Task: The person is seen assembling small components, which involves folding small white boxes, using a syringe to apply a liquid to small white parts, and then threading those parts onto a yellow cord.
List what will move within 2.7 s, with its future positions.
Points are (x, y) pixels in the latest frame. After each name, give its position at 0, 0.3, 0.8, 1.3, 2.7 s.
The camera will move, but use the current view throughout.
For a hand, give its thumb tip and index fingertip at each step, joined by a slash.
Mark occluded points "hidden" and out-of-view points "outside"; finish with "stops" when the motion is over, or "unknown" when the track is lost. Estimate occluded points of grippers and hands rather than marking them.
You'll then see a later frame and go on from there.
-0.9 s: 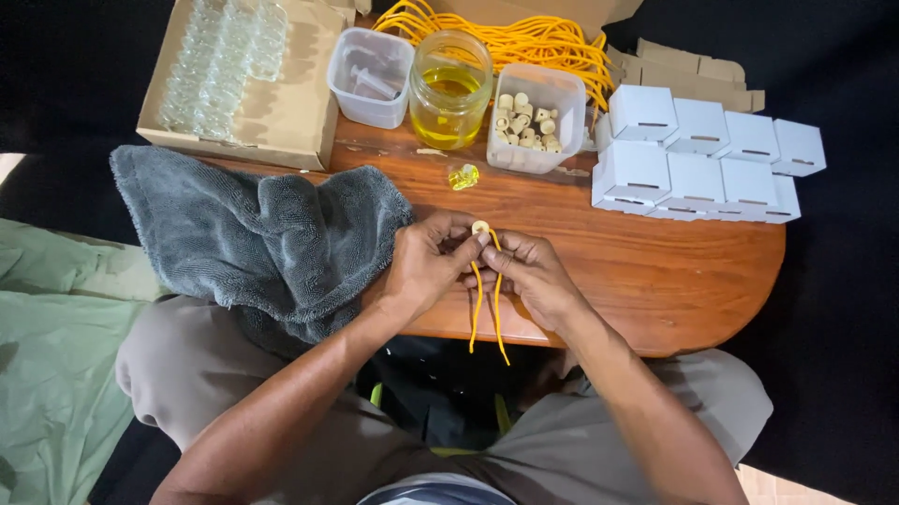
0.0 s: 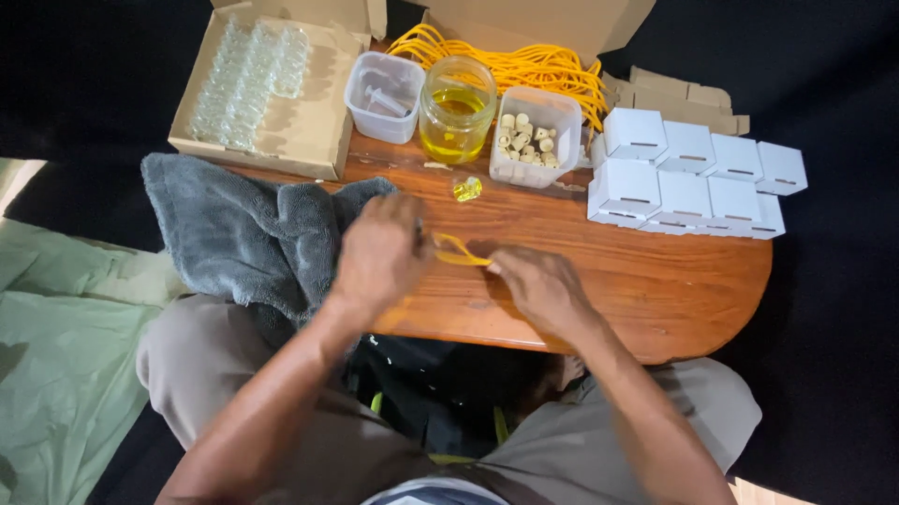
yellow cord with wooden cap: (458, 254) (487, 261) (491, 269) (490, 269) (491, 258)
left hand: (429, 241)/(424, 227) (489, 272)/(499, 253) (488, 280)/(489, 271) (483, 275)/(489, 266) (476, 263)/(491, 265)
right hand: (501, 270)/(491, 267) (501, 267)/(502, 277) (504, 269)/(503, 279) (504, 271)/(501, 280) (519, 247)/(511, 246)

